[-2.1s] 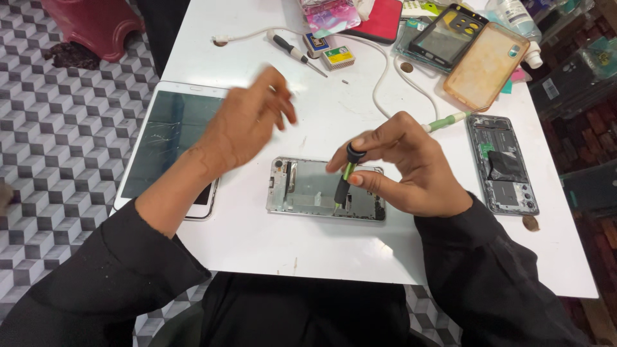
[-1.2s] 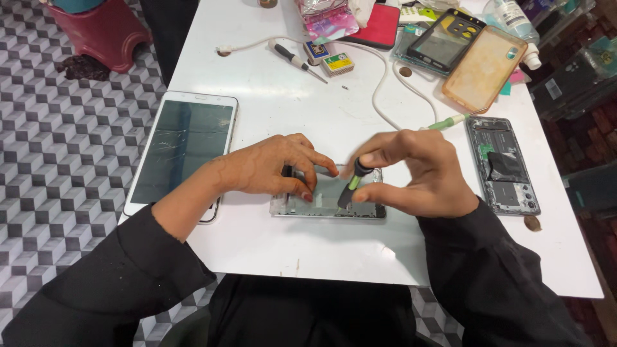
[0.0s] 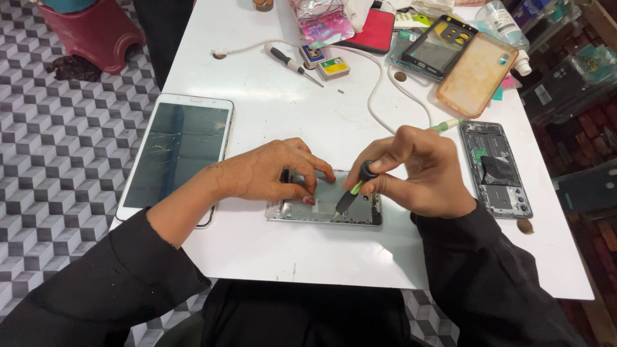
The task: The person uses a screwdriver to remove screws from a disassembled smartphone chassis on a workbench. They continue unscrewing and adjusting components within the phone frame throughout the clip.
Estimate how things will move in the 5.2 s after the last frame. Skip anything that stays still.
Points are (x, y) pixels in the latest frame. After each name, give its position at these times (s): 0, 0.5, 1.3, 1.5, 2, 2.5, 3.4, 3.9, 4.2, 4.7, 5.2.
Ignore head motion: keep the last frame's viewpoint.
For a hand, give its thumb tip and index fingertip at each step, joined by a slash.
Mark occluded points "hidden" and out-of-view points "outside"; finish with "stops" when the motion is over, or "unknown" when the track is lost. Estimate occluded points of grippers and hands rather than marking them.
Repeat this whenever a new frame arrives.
black and green screwdriver: (354, 191) (354, 196) (365, 158) (348, 168) (345, 185) (329, 170) (354, 200) (354, 199) (357, 196) stops
left hand: (310, 208)/(303, 201) (311, 207)/(304, 199) (316, 167)/(311, 166) (317, 185)/(316, 176) (315, 195)/(309, 182) (319, 189)/(306, 179) (304, 235)/(326, 191) stops
right hand: (357, 185)/(386, 169) (352, 199)/(390, 178) (343, 167)/(348, 127) (320, 182)/(322, 161) (326, 182)/(319, 175) (332, 174)/(320, 162) (353, 216)/(347, 215) (352, 218)/(348, 214) (350, 221)/(353, 211) (351, 218)/(348, 214) (346, 224)/(348, 206)

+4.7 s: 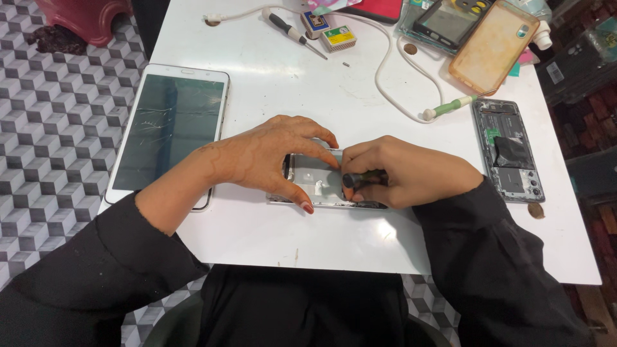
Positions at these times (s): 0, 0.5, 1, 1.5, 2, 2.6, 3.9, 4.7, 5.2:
black and green screwdriver: (364, 178) (362, 175) (360, 170) (362, 169) (361, 169) (413, 77) hidden (356, 143) (357, 147)
left hand: (307, 218)/(332, 172) (306, 219)/(332, 171) (306, 221)/(330, 171) (305, 221)/(331, 172) (307, 221)/(331, 171) (310, 218)/(336, 170) outside/(426, 336) (316, 208)/(350, 135) (316, 212)/(346, 140)
right hand: (357, 202)/(353, 197) (352, 208)/(353, 189) (348, 206)/(358, 187) (351, 208)/(357, 187) (356, 202)/(354, 185) (400, 76)/(401, 64) outside (353, 180)/(362, 94) (352, 180)/(360, 100)

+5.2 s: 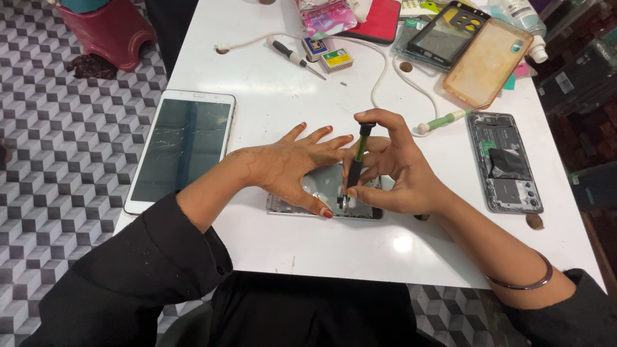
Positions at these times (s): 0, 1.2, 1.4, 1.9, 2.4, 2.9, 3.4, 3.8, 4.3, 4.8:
black and green screwdriver: (358, 160) (362, 175) (360, 169) (365, 169) (361, 166) (367, 167) (364, 165) (365, 170) (368, 175) (370, 181)
left hand: (323, 222)/(350, 153) (330, 213)/(350, 147) stops
right hand: (355, 191)/(359, 117) (355, 196)/(362, 152) (363, 179)/(365, 144) (369, 184)/(386, 149) (359, 178)/(376, 143) (366, 178)/(390, 144) (367, 168)/(382, 140) (366, 174)/(387, 151) (368, 174)/(393, 151) (376, 180)/(397, 166)

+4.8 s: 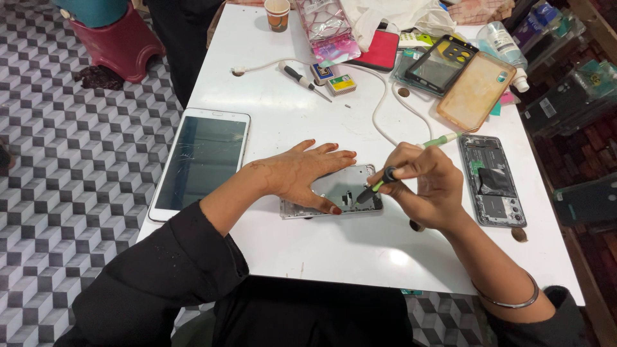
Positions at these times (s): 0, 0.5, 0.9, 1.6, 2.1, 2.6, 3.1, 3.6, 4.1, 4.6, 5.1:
black and green screwdriver: (376, 187) (377, 186) (380, 186) (384, 157) (419, 139) (377, 161) (383, 157) (391, 162) (397, 168) (402, 171) (399, 176)
left hand: (334, 217)/(352, 161) (334, 218)/(351, 162) (335, 220)/(352, 163) (282, 135)/(279, 129) (278, 148)/(276, 144) (274, 141)/(277, 144) (314, 133)/(317, 125) (348, 150)/(347, 151) (361, 152)/(363, 154) (361, 155)/(365, 159) (362, 164)/(366, 162)
right hand: (381, 186)/(401, 173) (381, 191)/(402, 172) (381, 187)/(405, 172) (380, 164)/(410, 131) (418, 133)/(446, 112) (357, 215)/(355, 146) (354, 185)/(368, 132) (359, 159)/(367, 150) (365, 159)/(371, 150) (369, 164)/(374, 154) (368, 169)/(370, 159)

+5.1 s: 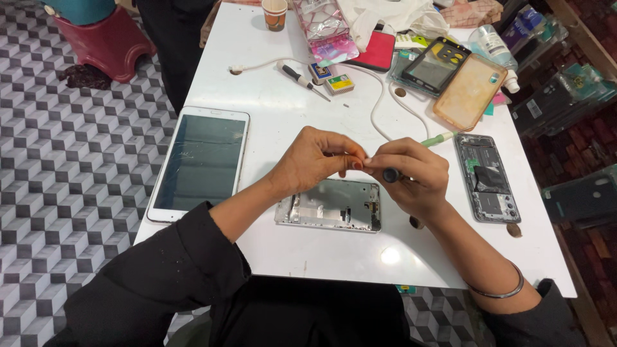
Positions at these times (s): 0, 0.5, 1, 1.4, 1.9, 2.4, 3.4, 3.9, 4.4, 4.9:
black and green screwdriver: (397, 175) (388, 174) (396, 155) (414, 136) (384, 190) (382, 195) (384, 202) (378, 193) stops
left hand: (359, 163)/(363, 162) (356, 173)/(360, 166) (353, 164)/(373, 146) (345, 207)/(362, 163) (336, 211)/(351, 174) stops
right hand: (366, 168)/(368, 159) (365, 164)/(368, 158) (375, 143)/(383, 138) (389, 129)/(394, 129) (372, 213)/(373, 208) (373, 221)/(373, 216) (375, 223)/(367, 215) (368, 221)/(368, 210) stops

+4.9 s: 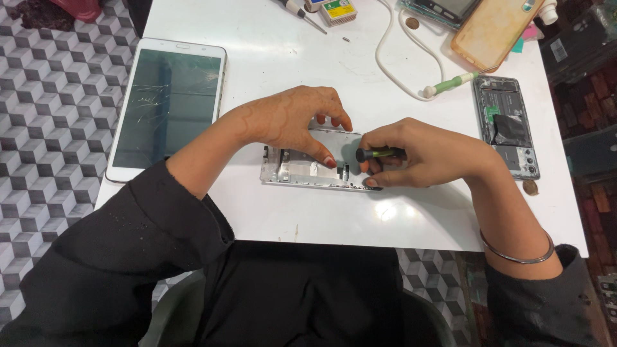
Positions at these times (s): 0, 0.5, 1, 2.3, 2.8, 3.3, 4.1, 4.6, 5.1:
black and green screwdriver: (381, 153) (381, 153) (420, 99) (390, 137) (389, 136) (404, 182) (389, 147) stops
right hand: (370, 188)/(370, 173) (371, 187)/(367, 173) (431, 86)/(417, 69) (399, 122)/(407, 101) (396, 123)/(404, 99) (426, 182)/(431, 179) (402, 162)/(422, 128) (400, 158)/(419, 116) (400, 152)/(420, 116)

